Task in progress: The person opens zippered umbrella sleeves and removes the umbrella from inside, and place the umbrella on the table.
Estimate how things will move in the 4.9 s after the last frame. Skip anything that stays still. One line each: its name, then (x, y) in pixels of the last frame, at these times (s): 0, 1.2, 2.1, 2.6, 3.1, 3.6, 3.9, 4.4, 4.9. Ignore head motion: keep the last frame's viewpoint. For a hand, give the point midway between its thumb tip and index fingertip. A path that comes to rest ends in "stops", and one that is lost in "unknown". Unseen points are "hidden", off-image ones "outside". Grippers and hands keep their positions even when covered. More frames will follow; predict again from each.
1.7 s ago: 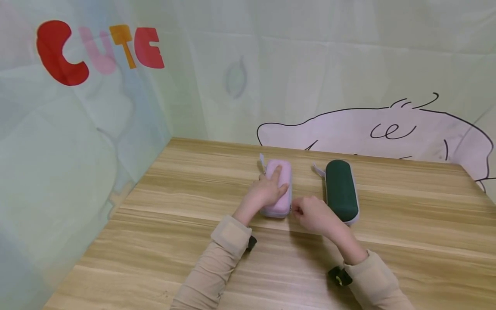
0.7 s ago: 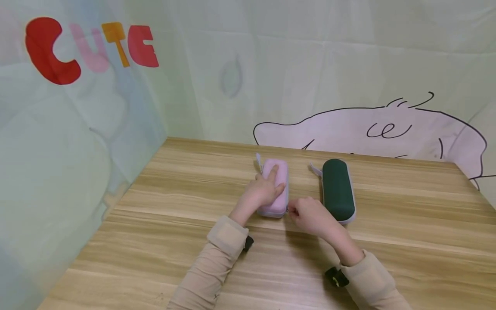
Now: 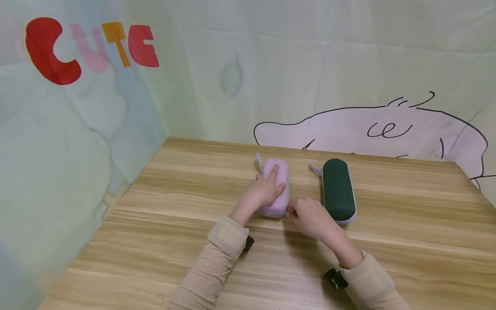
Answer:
right hand: (285, 215) (281, 219) (276, 222) (273, 223) (269, 223) (268, 223) (267, 223) (263, 222) (260, 222)

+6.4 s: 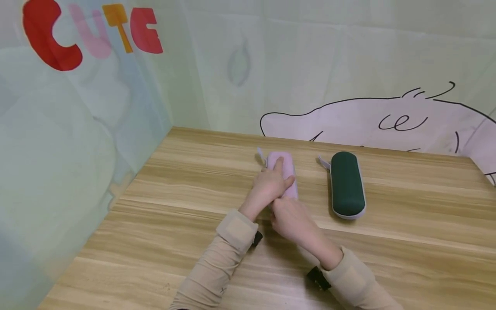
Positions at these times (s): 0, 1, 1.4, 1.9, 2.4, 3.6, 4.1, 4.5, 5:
left hand: (277, 166) (283, 173) (282, 175) (282, 175) (282, 175) stops
right hand: (268, 215) (268, 216) (269, 216) (270, 217) (272, 217) (283, 219) (286, 219) (290, 218) (290, 217)

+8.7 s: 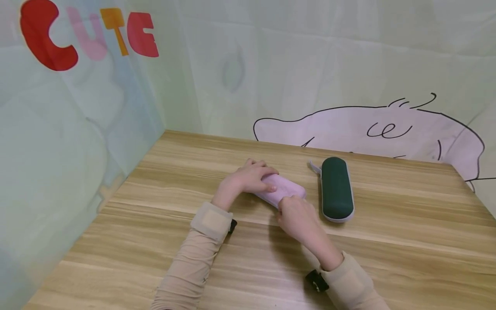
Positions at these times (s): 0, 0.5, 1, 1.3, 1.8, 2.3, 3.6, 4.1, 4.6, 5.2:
right hand: (275, 216) (272, 214) (272, 214) (270, 214) (269, 214) (267, 213) (261, 208) (260, 207) (258, 207) (256, 205)

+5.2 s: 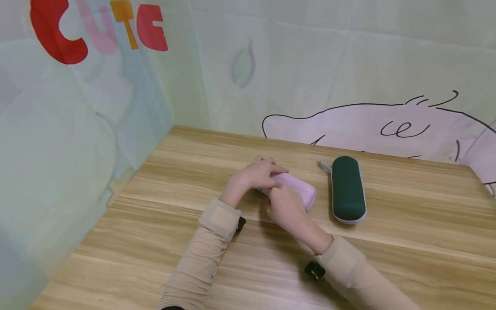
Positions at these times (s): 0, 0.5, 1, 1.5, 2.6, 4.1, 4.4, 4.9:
right hand: (265, 204) (262, 202) (258, 200) (259, 200) (271, 205) (286, 182) stops

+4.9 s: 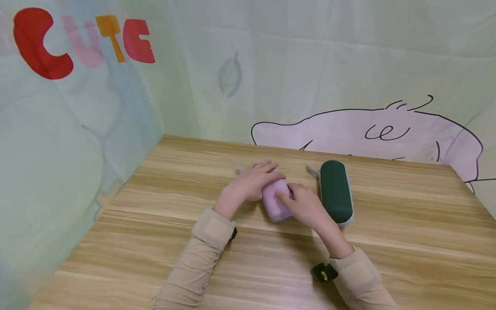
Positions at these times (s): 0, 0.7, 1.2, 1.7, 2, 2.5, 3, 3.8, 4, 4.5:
pink zippered umbrella case: (272, 192) (271, 190) (272, 189) (272, 190) (273, 190) (272, 190) (272, 189) (268, 188) (265, 188) (262, 185)
left hand: (262, 181) (263, 177) (272, 172) (274, 177) (274, 179) (273, 178) (268, 176) (259, 173) (257, 173) (253, 171)
right hand: (272, 188) (270, 192) (277, 196) (276, 198) (277, 198) (277, 203) (276, 199) (276, 188) (273, 184) (265, 186)

